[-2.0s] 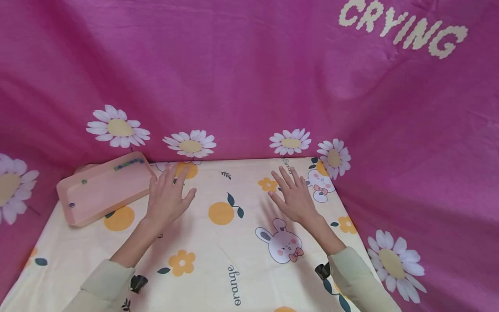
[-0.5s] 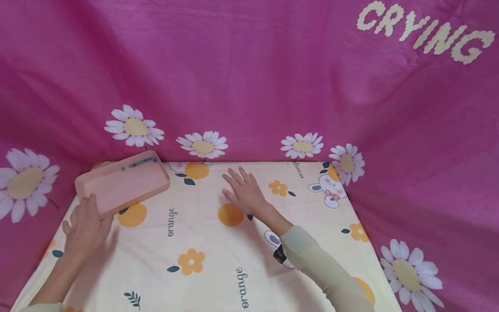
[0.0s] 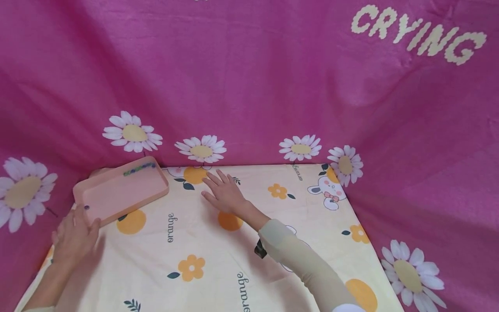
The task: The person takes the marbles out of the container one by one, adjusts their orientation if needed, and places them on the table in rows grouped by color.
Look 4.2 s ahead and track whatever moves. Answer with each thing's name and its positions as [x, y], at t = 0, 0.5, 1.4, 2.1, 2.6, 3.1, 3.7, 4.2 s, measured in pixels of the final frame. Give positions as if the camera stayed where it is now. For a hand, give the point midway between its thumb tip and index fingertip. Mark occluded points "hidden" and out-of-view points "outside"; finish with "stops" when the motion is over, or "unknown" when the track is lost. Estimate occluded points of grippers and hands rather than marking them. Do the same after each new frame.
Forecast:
left hand: [99, 208] [95, 209] [92, 211] [89, 211] [90, 213] [91, 215] [92, 212] [92, 211]
right hand: [208, 184] [195, 182] [174, 178] stops

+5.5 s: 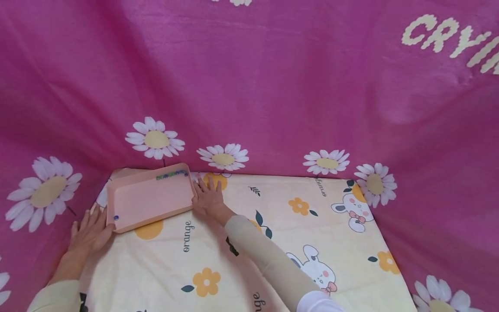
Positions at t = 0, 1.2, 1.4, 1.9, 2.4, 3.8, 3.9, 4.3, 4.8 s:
pink rectangular tray: [150, 198] [173, 200] [176, 201] [183, 202] [193, 203] [213, 213] [215, 213] [221, 216] [227, 218]
left hand: [119, 211] [142, 210] [144, 210] [151, 209] [161, 209] [181, 217] [182, 217] [189, 218] [194, 220]

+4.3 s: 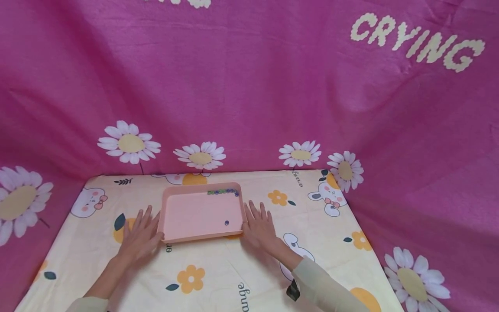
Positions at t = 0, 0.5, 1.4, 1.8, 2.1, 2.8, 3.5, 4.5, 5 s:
pink rectangular tray: [202, 213] [208, 215] [219, 223] [224, 227] [226, 229] stops
left hand: [170, 218] [175, 220] [186, 228] [190, 232] [193, 235] [195, 237] [196, 229] [200, 225] [222, 213]
right hand: [247, 209] [253, 211] [264, 220] unknown

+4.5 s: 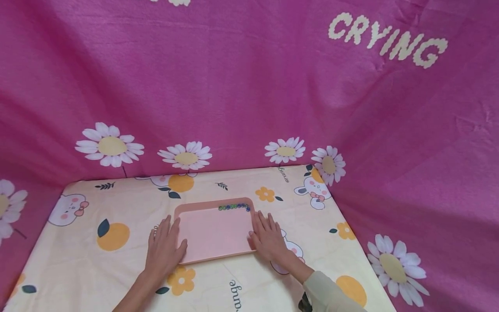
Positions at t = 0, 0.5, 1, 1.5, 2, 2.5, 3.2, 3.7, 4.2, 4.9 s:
green glass marble: [220, 208] [220, 208] [220, 208] [220, 208] [220, 208] [222, 208] [225, 212] [248, 257] [243, 269] [244, 270]
left hand: [189, 226] [210, 213] [215, 208] [221, 206] [224, 205] [226, 206] [232, 211] [252, 251] [249, 266] [250, 265]

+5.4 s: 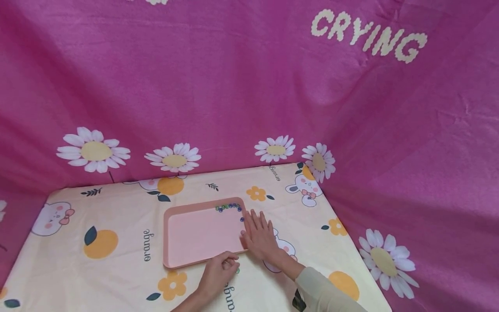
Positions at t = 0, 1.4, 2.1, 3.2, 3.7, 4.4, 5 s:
green glass marble: [218, 208] [217, 209] [215, 210] [230, 235] [232, 264] [229, 273] [227, 275]
left hand: [241, 254] [222, 205] [220, 207] [237, 231] [238, 260] [235, 269] [234, 271]

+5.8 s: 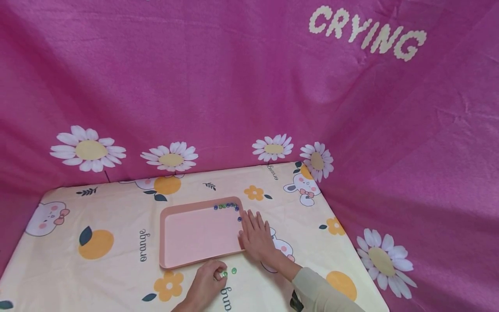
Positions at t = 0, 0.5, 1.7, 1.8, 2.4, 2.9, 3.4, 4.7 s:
green glass marble: [221, 206] [221, 206] [221, 206] [221, 206] [221, 206] [221, 206] [220, 208] [220, 270]
left hand: [231, 268] [230, 230] [226, 205] [226, 204] [226, 204] [226, 204] [226, 205] [227, 265]

